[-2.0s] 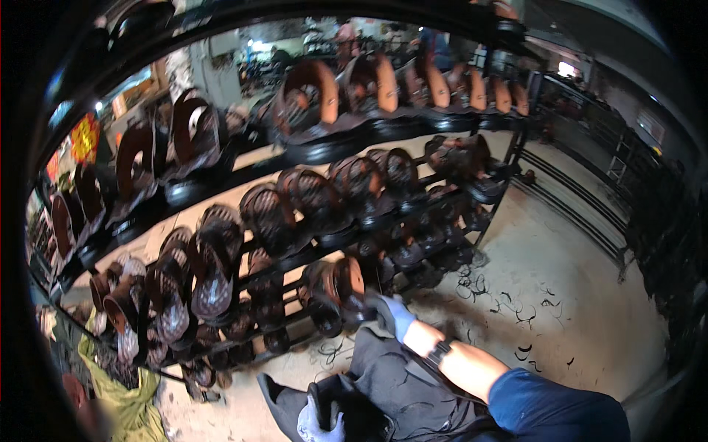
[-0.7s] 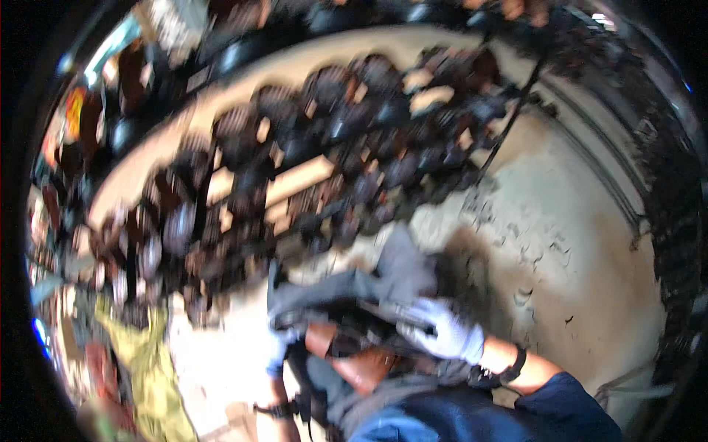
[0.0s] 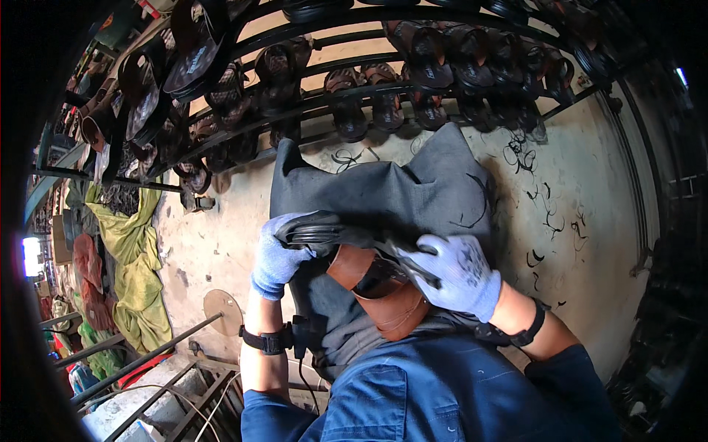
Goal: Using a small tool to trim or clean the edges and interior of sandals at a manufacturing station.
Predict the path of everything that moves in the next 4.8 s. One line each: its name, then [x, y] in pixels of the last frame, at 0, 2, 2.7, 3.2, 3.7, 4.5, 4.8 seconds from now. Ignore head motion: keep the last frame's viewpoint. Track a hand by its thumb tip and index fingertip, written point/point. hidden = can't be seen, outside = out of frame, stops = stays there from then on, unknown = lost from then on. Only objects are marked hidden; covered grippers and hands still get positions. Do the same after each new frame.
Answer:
brown-strap sandal with black sole: [371, 271] [392, 255] [424, 254] [453, 266] [469, 277] [478, 291] [464, 289]
small metal trimming blade: [396, 261] [453, 238] [468, 217] [472, 236] [496, 250] [500, 270] [533, 220]
left hand: [325, 248]/[318, 219] [397, 240]/[387, 194] [433, 237]/[437, 168] [471, 250]/[469, 166] [481, 264]/[462, 169] [481, 286]/[484, 200] [427, 286]/[454, 211]
right hand: [414, 276]/[398, 255] [473, 258]/[450, 231] [516, 239]/[477, 212] [525, 256]/[507, 241] [533, 273]/[510, 259] [536, 294]/[519, 278] [543, 266]/[539, 244]

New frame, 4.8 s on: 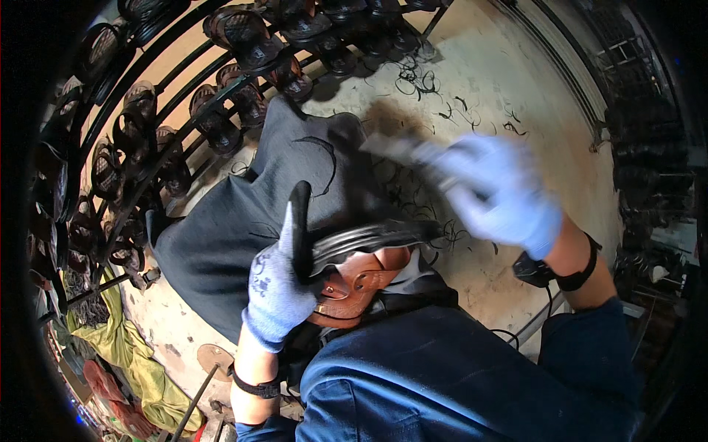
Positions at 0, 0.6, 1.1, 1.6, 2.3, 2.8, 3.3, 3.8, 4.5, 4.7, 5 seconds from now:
brown-strap sandal with black sole: [356, 263] [353, 276] [351, 280] [342, 284] [333, 292] [327, 292] [296, 302] [229, 269] [226, 259] stops
small metal trimming blade: [393, 149] [421, 253] [406, 250] [405, 252] [367, 259] [357, 263] [268, 287] [274, 241] [202, 218] [187, 223] [180, 227]
left hand: [318, 275]/[299, 185] [313, 276]/[307, 192] [326, 276]/[312, 194] [321, 278]/[277, 202] [314, 301]/[267, 224] [260, 316]/[245, 272] [250, 301]/[227, 260] [202, 253]/[178, 219] [205, 243]/[187, 207] stops
right hand: [438, 199]/[415, 176] [457, 269]/[441, 252] [441, 261]/[417, 248] [452, 258]/[425, 246] [403, 259]/[401, 251] [401, 256]/[397, 248] [303, 288]/[301, 279] [291, 258]/[272, 242] [239, 210]/[213, 208] [220, 205]/[205, 205] [200, 202]/[200, 192]

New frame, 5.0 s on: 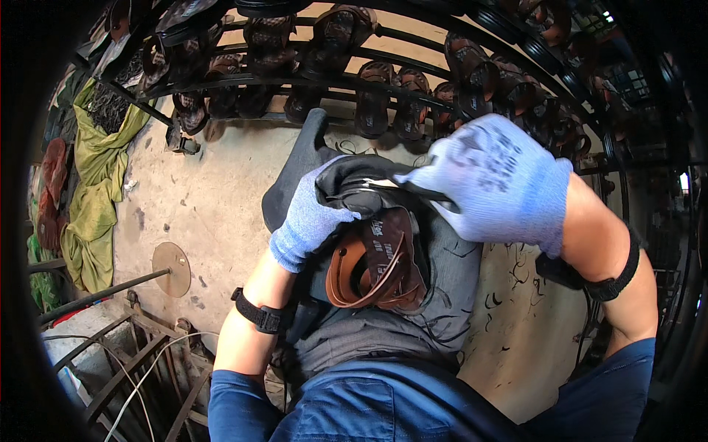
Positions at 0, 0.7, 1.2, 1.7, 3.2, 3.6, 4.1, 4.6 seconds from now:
brown-strap sandal with black sole: [374, 241] [423, 256] [492, 318] [480, 329] [433, 328] [426, 332] [419, 330] [437, 322]
small metal trimming blade: [385, 183] [434, 185] [493, 329] [487, 325] [464, 331] [418, 305] [434, 314] hidden
left hand: [375, 209]/[372, 164] [431, 217]/[444, 169] [487, 301]/[483, 289] [468, 325]/[481, 293] [388, 312]/[400, 276] [394, 311]/[396, 257] [383, 318]/[357, 232] [381, 276]/[377, 209]
right hand: [448, 198]/[442, 187] [485, 208]/[463, 188] [490, 347]/[496, 332] [494, 348]/[493, 328] [486, 350]/[486, 346] [445, 330]/[434, 315] [462, 332]/[455, 319] [469, 335]/[479, 302]

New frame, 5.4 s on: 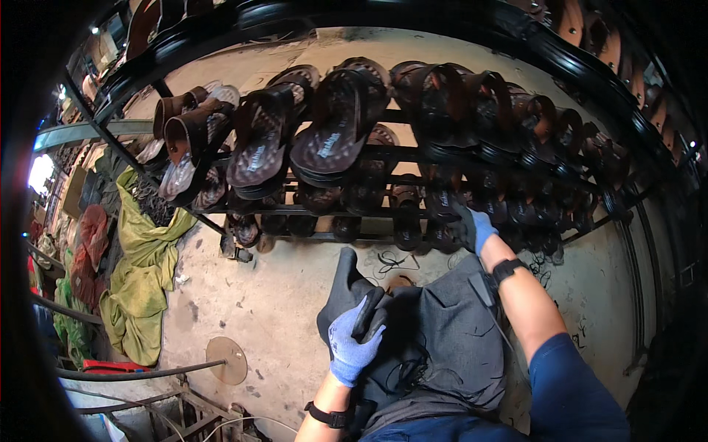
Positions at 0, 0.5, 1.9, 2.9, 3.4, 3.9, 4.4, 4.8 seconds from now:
brown-strap sandal with black sole: [442, 199] [439, 185] stops
brown-strap sandal with black sole: [265, 133] [265, 133] [428, 362] [412, 369] [404, 358] [416, 357] [437, 371] [422, 367]
small metal trimming blade: hidden [498, 253] hidden [430, 364] [434, 344] [461, 333] [486, 338] [467, 331]
left hand: [378, 327]/[365, 299] [249, 231]/[262, 214] [370, 337]/[363, 305] [375, 337]/[366, 318] [386, 339]/[379, 306] [403, 337]/[412, 304] [436, 345]/[446, 311] [422, 345]/[423, 309]
right hand: [453, 206]/[453, 213] [494, 278]/[495, 257] [488, 373]/[492, 339] [446, 377]/[440, 366] [452, 358]/[442, 348] [483, 349]/[469, 339] [508, 350]/[495, 342] [495, 345]/[475, 335]

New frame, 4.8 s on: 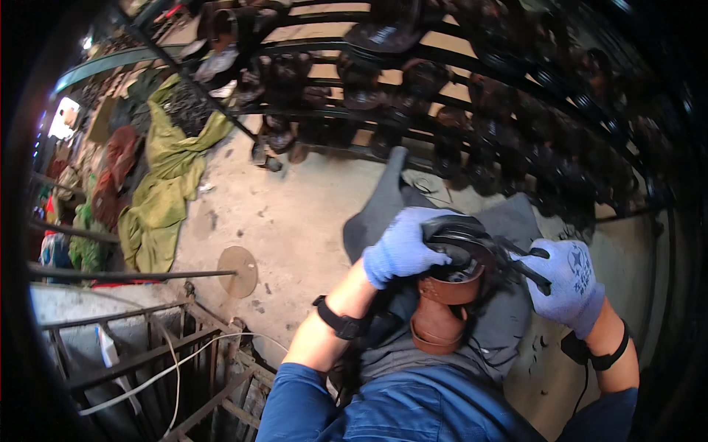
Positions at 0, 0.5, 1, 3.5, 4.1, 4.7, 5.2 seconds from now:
brown-strap sandal with black sole: [451, 278] [449, 277] [497, 310] [494, 350] [490, 345] [473, 351] [451, 337]
small metal trimming blade: [503, 254] [491, 243] [549, 293] [512, 318] [525, 350] [498, 333] [462, 304]
left hand: [450, 263]/[458, 222] [453, 264]/[456, 225] [491, 304]/[502, 257] [477, 338]/[524, 286] [471, 328]/[526, 284] [464, 336]/[509, 284] [404, 307]/[433, 270]
right hand: [530, 280]/[512, 260] [530, 265]/[507, 247] [581, 326]/[574, 310] [533, 346]/[525, 331] [538, 378]/[535, 361] [519, 355]/[519, 348] [492, 331]/[488, 320]

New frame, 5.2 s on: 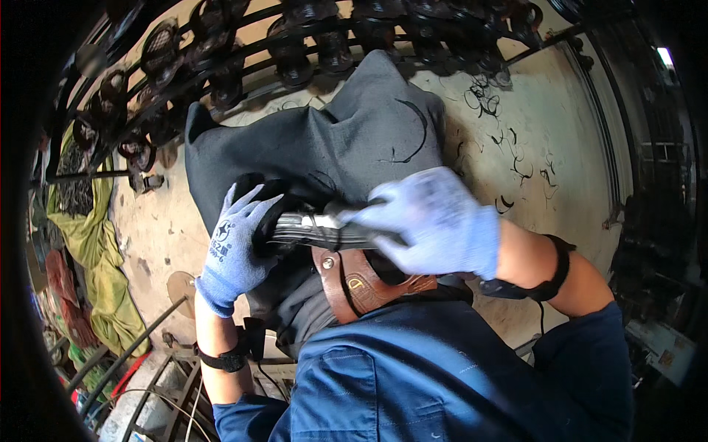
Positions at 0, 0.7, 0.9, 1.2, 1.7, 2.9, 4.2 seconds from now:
brown-strap sandal with black sole: [354, 260] [261, 232] [248, 202] [273, 190] [264, 186] [433, 235] [379, 255]
small metal trimming blade: [326, 221] [308, 198] [323, 180] [313, 151] [259, 128] [482, 236] [405, 231]
left hand: [282, 253]/[285, 196] [241, 223]/[215, 139] [233, 179]/[235, 99] [238, 154]/[239, 117] [257, 157]/[246, 111] [444, 215]/[455, 186] [336, 262]/[336, 194]
right hand: [386, 237]/[378, 224] [349, 225]/[322, 205] [339, 210]/[322, 186] [335, 178]/[312, 156] [320, 123]/[293, 119] [490, 260]/[488, 245] [448, 250]/[448, 237]

